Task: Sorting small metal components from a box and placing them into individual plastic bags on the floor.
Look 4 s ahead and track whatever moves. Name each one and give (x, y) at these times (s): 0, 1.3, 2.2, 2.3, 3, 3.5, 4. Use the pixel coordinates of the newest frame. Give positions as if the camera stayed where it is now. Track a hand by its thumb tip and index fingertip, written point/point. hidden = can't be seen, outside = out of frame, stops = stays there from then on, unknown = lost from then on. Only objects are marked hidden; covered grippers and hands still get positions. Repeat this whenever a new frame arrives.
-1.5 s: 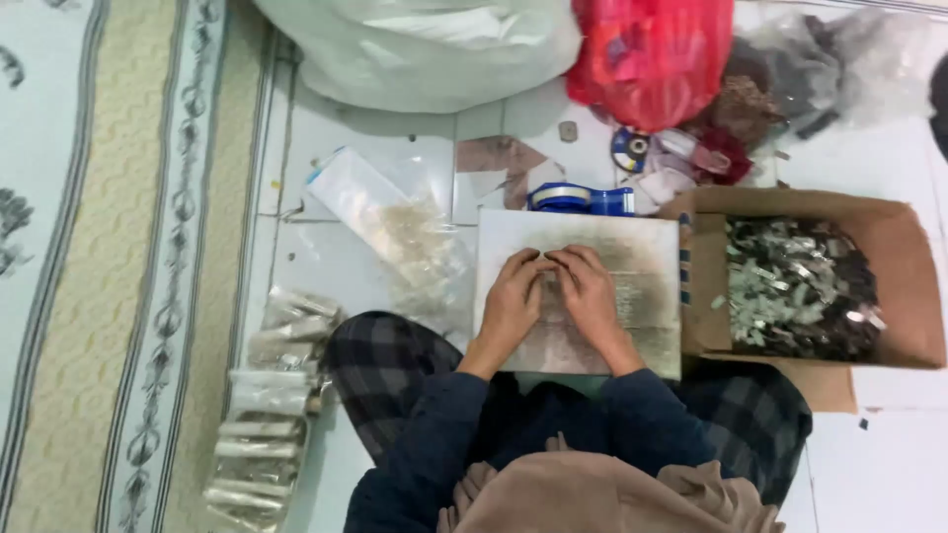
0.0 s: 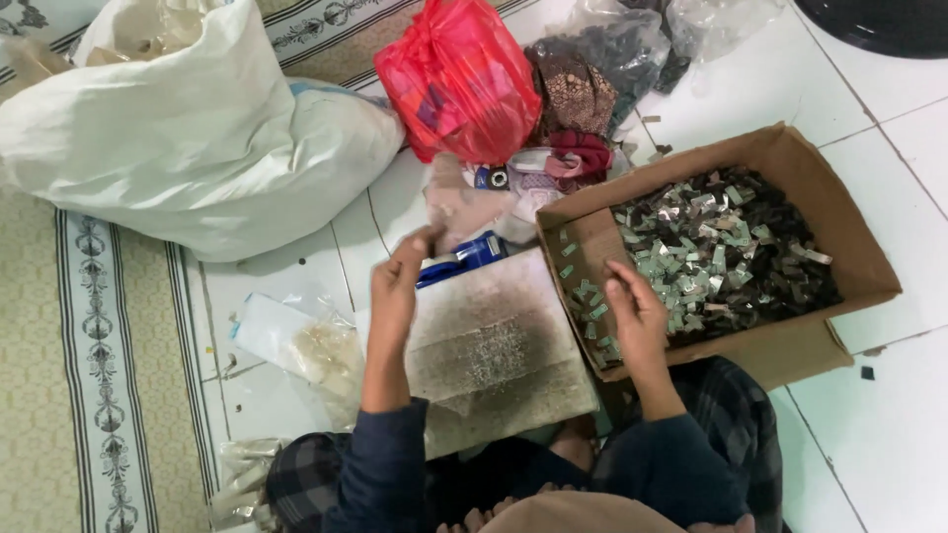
pale pink cloth: (462, 201) (604, 318) (500, 194) (517, 181) (489, 217) stops
left hand: (422, 239)/(438, 228) (546, 278)/(528, 239) (497, 181)/(483, 160) (523, 181)/(510, 156) (570, 315)/(572, 302) (592, 340)/(588, 347) (594, 291)/(596, 280)
right hand: (611, 284)/(606, 264) (653, 289)/(595, 252) (650, 263)/(624, 247) (703, 264)/(683, 247) (608, 290)/(606, 275) (610, 292)/(608, 276) (618, 278)/(607, 270)

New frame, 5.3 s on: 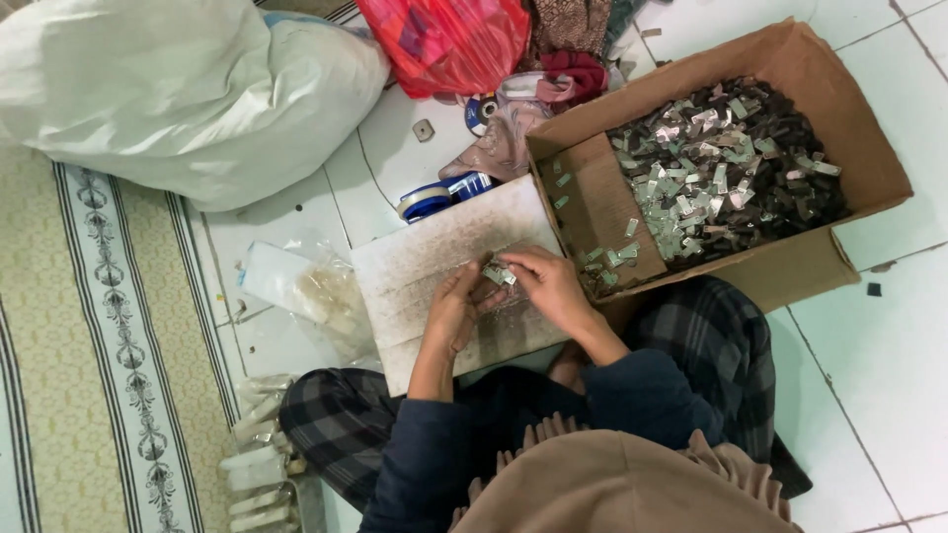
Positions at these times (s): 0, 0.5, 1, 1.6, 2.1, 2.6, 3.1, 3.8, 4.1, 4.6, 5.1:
pale pink cloth: (496, 147) (496, 147) (496, 148) (503, 66) (510, 75) stops
bunch of small metal plates: (499, 275) (476, 288) stops
bunch of small metal plates: hidden hidden hidden hidden hidden hidden (587, 222) (576, 235) (513, 262) (474, 269) (474, 269)
left hand: (475, 266)/(487, 257) (459, 228)/(457, 221) (469, 168)/(470, 172) (519, 105)/(525, 88) (599, 272)/(594, 263) (595, 270)/(595, 280) (586, 216)/(576, 210) (575, 237)/(569, 207) (512, 275)/(504, 246) (475, 258)/(477, 236) (592, 264)/(595, 249)
right hand: (509, 268)/(497, 258) (496, 284)/(484, 276) (502, 270)/(488, 263) (645, 212)/(629, 196) (632, 249)/(619, 238) (638, 238)/(627, 230) (616, 220)/(603, 205) (589, 228)/(581, 206) (532, 263)/(514, 243) (563, 242)/(535, 227) (631, 239)/(621, 244)

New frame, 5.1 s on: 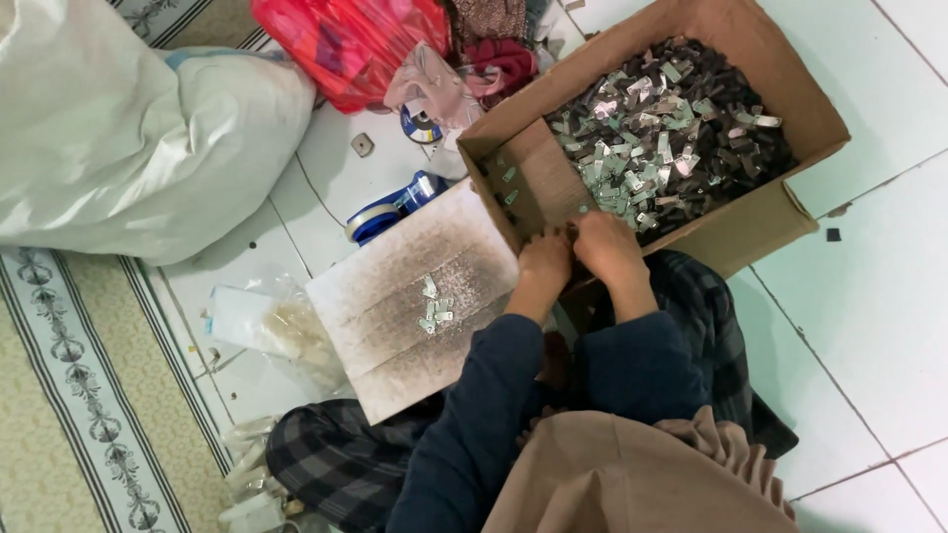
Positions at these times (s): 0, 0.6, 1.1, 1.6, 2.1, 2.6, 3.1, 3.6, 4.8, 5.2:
bunch of small metal plates: hidden hidden hidden (567, 201) (559, 196) (442, 291) (440, 300) (440, 300) hidden hidden
left hand: (557, 257)/(558, 242) (566, 263)/(562, 268) (562, 262)/(563, 265) (570, 205)/(560, 197) (552, 201)/(544, 189) (437, 301)/(434, 289) (546, 238)/(550, 214) (569, 232)/(570, 205) (539, 206)/(545, 198) (532, 205)/(541, 204)
right hand: (586, 231)/(577, 236) (593, 232)/(571, 217) (594, 229)/(572, 210) (580, 208)/(573, 193) (575, 207)/(569, 188) (461, 298)/(438, 289) (599, 185)/(581, 175) (602, 202)/(583, 198) (555, 211)/(551, 185) (558, 203)/(549, 179)

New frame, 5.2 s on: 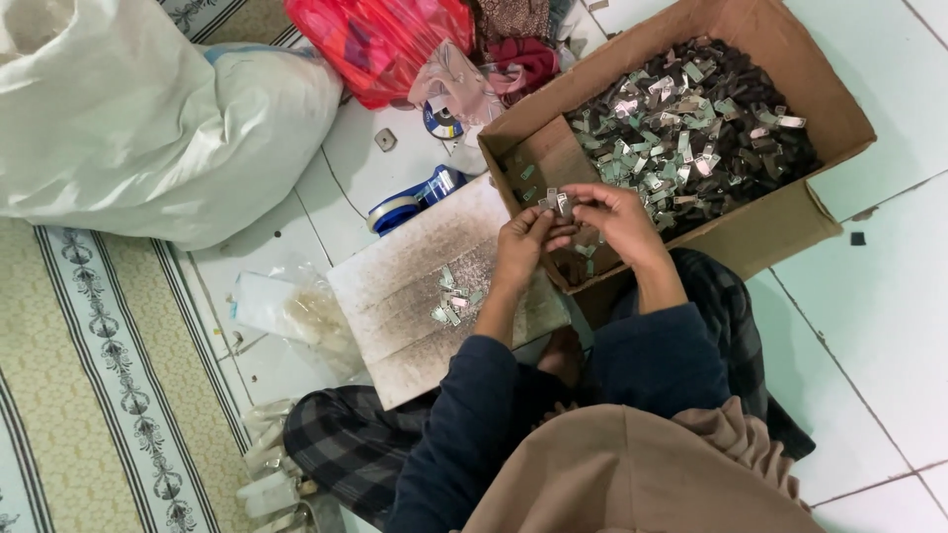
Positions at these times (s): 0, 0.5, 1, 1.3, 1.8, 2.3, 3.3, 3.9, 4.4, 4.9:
clear plastic bag: hidden hidden hidden hidden hidden hidden (383, 338) (329, 353) (351, 351) (413, 345)
bunch of small metal plates: (557, 204) (551, 205) (461, 296) hidden hidden hidden hidden hidden hidden hidden
left hand: (547, 211)/(555, 211) (553, 220)/(559, 218) (458, 320)/(449, 291) (406, 344)/(407, 324) (351, 331)/(343, 321) (353, 318)/(354, 314) (340, 310)/(340, 311) (269, 384)/(284, 374) (292, 368)/(258, 384) (384, 353)/(383, 338)
right hand: (572, 210)/(564, 186) (567, 210)/(558, 187) (485, 292)/(459, 281) (484, 288)/(463, 281) (379, 346)/(364, 349) (370, 354)/(361, 357) (366, 355)/(359, 358) (358, 347)/(355, 343) (366, 333)/(369, 340) (427, 323)/(432, 326)

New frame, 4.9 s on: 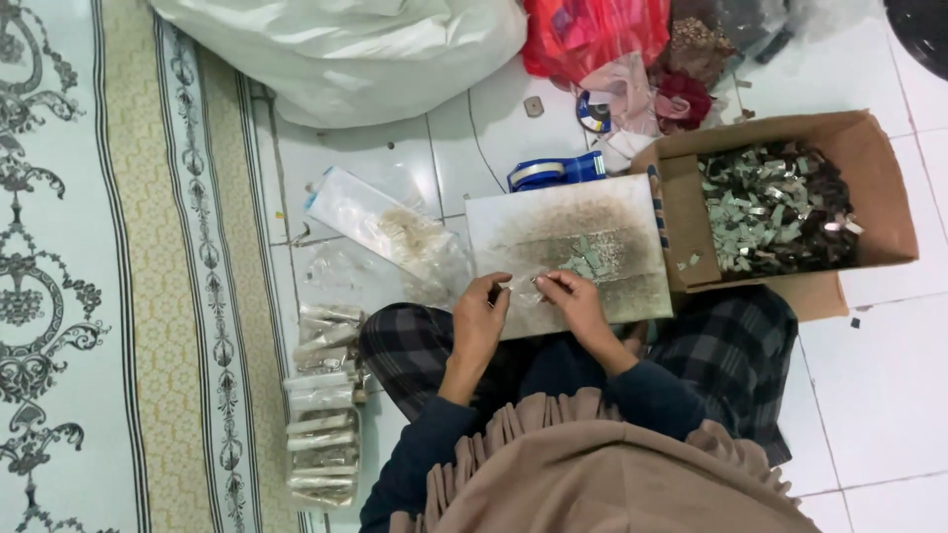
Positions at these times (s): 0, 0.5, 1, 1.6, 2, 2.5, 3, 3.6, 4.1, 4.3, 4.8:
clear plastic bag: (524, 293) (550, 276) (565, 267) (547, 269) (532, 283) (571, 273) (520, 271) (565, 271) (575, 257) (540, 259) (561, 265)
left hand: (504, 289)/(506, 276) (528, 277)/(528, 257) (542, 269)/(543, 252) (513, 273)/(514, 251) (513, 285)/(510, 257) (553, 268)/(556, 249) (494, 269)/(491, 245) (544, 270)/(547, 249) (552, 254)/(554, 233) (521, 253)/(519, 229) (539, 258)/(540, 234)
right hand: (538, 280)/(537, 284) (576, 275)/(590, 259) (598, 263)/(602, 259) (595, 241)/(593, 231) (575, 256)/(580, 249) (594, 251)/(602, 241) (564, 268)/(566, 251) (589, 263)/(593, 257) (597, 246)/(593, 236) (599, 248)/(600, 237) (583, 269)/(590, 265)

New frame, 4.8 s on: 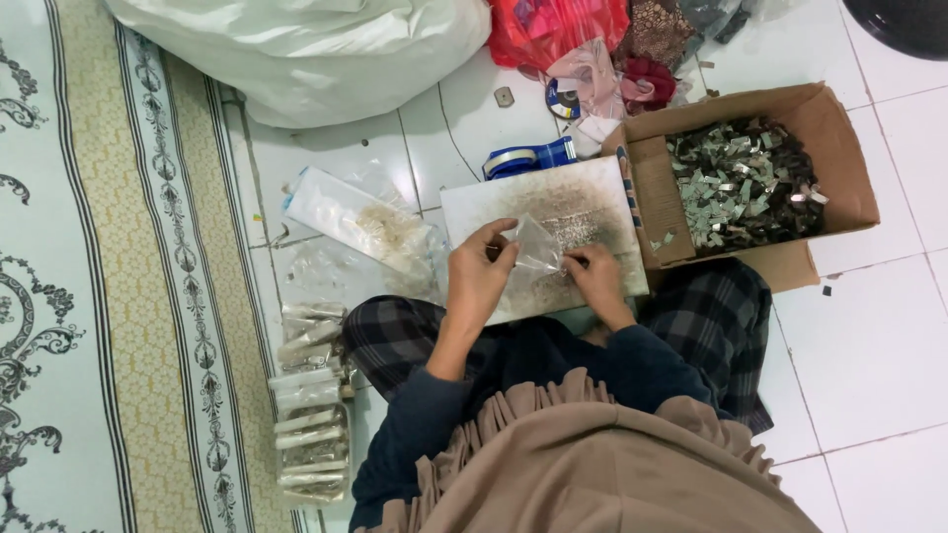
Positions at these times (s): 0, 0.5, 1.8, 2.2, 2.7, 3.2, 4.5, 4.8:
clear plastic bag: (535, 252) (557, 246) (551, 230) (500, 222) (546, 237) (551, 233) (550, 220) (546, 229)
left hand: (512, 246)/(513, 223) (543, 240)/(544, 221) (537, 223)/(537, 201) (472, 218)/(470, 190) (526, 228)/(530, 204) (532, 226)/(535, 204) (486, 271)/(487, 269) (496, 273)/(486, 276)
right hand: (560, 259)/(568, 254) (572, 234)/(568, 225) (571, 220)/(568, 206) (553, 280)/(563, 249) (554, 272)/(568, 267) (570, 228)/(573, 223) (574, 206)/(573, 205) (577, 205)/(579, 210)

